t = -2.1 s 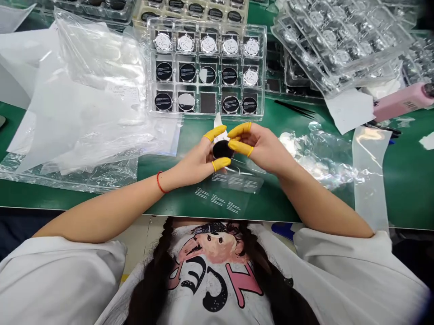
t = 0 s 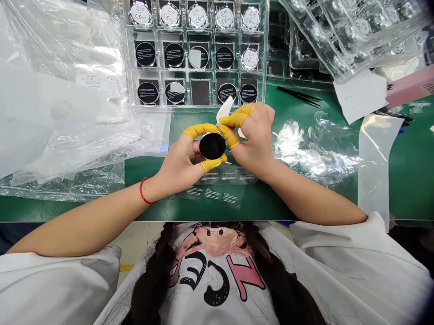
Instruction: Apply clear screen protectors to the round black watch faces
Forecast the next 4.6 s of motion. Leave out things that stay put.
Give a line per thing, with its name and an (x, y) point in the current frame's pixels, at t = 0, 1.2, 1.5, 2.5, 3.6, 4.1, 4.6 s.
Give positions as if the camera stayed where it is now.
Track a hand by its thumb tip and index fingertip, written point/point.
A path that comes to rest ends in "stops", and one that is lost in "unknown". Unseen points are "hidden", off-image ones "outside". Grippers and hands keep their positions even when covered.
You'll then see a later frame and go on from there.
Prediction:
round black watch face: (212, 145) (198, 126) (173, 98) (196, 121) (216, 150) stops
crumpled white wipe: (225, 111) (217, 118) stops
clear backing sheet of screen protectors: (220, 185) (215, 169) (212, 149) (211, 173) (217, 193) stops
clear screen protector with white print: hidden hidden hidden (245, 126) (217, 150) stops
left hand: (227, 161)/(212, 133) (217, 142)/(197, 112) (192, 115)/(174, 86) (214, 144)/(198, 106) (225, 166)/(221, 136) stops
right hand: (222, 125)/(216, 124) (233, 122)/(229, 111) (247, 128)/(245, 98) (255, 123)/(260, 122) (221, 141)/(224, 142) stops

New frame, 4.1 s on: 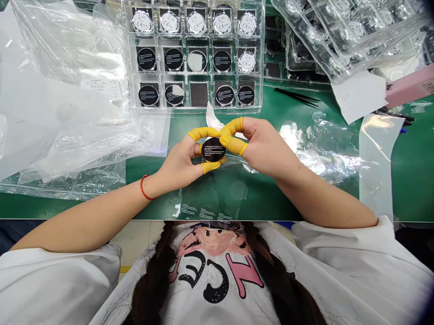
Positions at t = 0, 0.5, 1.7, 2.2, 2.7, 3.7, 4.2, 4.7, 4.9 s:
small white and yellow scraper card: hidden hidden hidden hidden (246, 130) (217, 161) (224, 137) (212, 160) (211, 165)
clear backing sheet of screen protectors: (214, 191) (214, 192) (214, 192) (214, 192) (217, 197) (210, 200) (213, 203) stops
right hand: (221, 141)/(221, 142) (221, 142)/(222, 143) (222, 142)/(222, 143) (222, 142)/(223, 144) (243, 133)/(248, 124) (223, 161)/(219, 161) (228, 143)/(226, 145) (231, 156)/(216, 160) (227, 162)/(215, 165)

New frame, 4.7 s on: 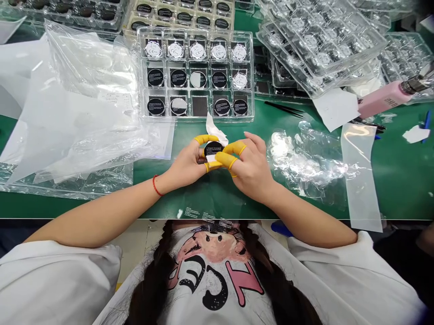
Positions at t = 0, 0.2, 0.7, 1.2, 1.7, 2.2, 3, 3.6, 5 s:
round black watch face: (214, 151) (212, 150) (214, 149) (201, 105) stops
round black watch face: (239, 79) (239, 79) (239, 79) (239, 79) (240, 76) (216, 145) (215, 154) (208, 157) (208, 139)
crumpled white wipe: (215, 129) (215, 129) (215, 129) (215, 129) (215, 129) (215, 129) (215, 129) (203, 160) (222, 127)
small white and yellow scraper card: (213, 161) (212, 165) (244, 143) stops
clear backing sheet of screen protectors: (214, 199) (215, 198) (215, 196) (212, 193) (212, 192) (214, 193) (217, 195) (213, 197) (217, 179)
clear screen protector with white print: (214, 151) (212, 150) (214, 149) (201, 105) stops
left hand: (225, 166)/(217, 141) (222, 166)/(214, 140) (222, 163)/(218, 139) (214, 155)/(209, 133) (215, 156)/(212, 136) (225, 156)/(219, 138) (223, 169)/(221, 145) (219, 168)/(214, 145) (218, 154)/(206, 131)
right hand: (229, 157)/(216, 161) (226, 162)/(215, 166) (244, 135)/(242, 134) (208, 95)/(203, 89) (241, 86)/(240, 72) (225, 148)/(222, 145) (265, 125)/(268, 124) (208, 159)/(205, 159) (235, 137)/(236, 139)

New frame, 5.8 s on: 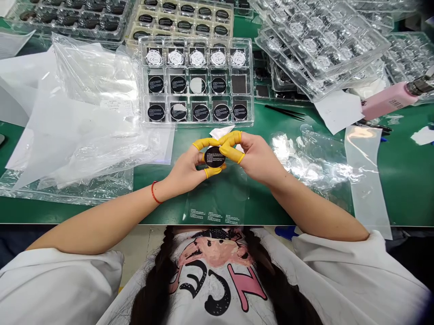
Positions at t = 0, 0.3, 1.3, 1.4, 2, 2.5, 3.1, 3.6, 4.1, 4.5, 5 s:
small white and yellow scraper card: (245, 146) (245, 146) (245, 146) (245, 146) (239, 138) (217, 143) (215, 164) (241, 141) (245, 145) (246, 142) (222, 154)
right hand: (216, 148)/(224, 153) (216, 148)/(223, 153) (217, 149)/(223, 152) (223, 145)/(226, 147) (239, 144)/(238, 144) (222, 147)/(221, 151) (229, 157)/(218, 162) (243, 143)/(237, 137) (238, 140)/(232, 137) (249, 145)/(250, 136) (225, 154)/(219, 153)

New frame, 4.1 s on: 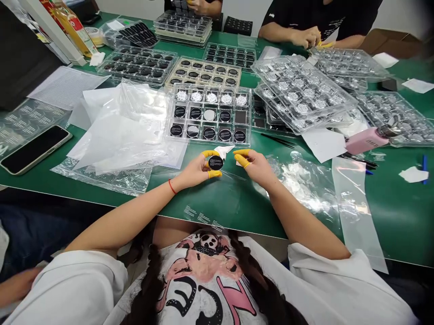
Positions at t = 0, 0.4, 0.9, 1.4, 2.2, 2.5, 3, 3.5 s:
round black watch face: (215, 162) (214, 164) (215, 166) (214, 165) (213, 165) (213, 165) (215, 165) (233, 125)
small white and yellow scraper card: (241, 161) (243, 160) (220, 163) (216, 171) (214, 160) (216, 154) (247, 154) (254, 168)
clear screen protector with white print: (215, 162) (214, 164) (215, 166) (214, 165) (213, 165) (213, 165) (215, 165) (233, 125)
left hand: (223, 176)/(219, 157) (222, 177)/(218, 158) (222, 178)/(219, 159) (221, 176)/(217, 158) (221, 175)/(217, 157) (221, 176)/(217, 159) (223, 179)/(219, 159) (212, 162)/(207, 140)
right hand: (236, 157)/(232, 154) (246, 163)/(248, 156) (223, 165)/(219, 164) (222, 172)/(218, 171) (224, 163)/(220, 165) (224, 159)/(222, 163) (245, 153)/(245, 146) (233, 126)/(231, 120)

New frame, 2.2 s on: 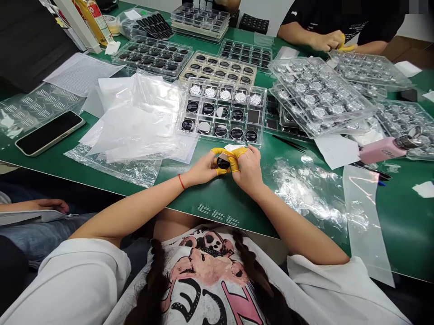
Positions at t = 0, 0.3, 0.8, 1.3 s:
round black watch face: (224, 162) (223, 162) (226, 162) (246, 123)
small white and yellow scraper card: (226, 156) (228, 151) (260, 154) (265, 168)
clear backing sheet of screen protectors: (222, 199) (222, 201) (222, 198) (225, 189)
clear screen protector with white print: (224, 162) (223, 162) (226, 162) (246, 123)
left hand: (231, 172)/(228, 154) (232, 173)/(227, 156) (233, 176)/(229, 156) (224, 159)/(219, 136)
right hand: (235, 161)/(230, 162) (235, 157)/(233, 161) (257, 153)/(257, 146) (247, 124)/(245, 118)

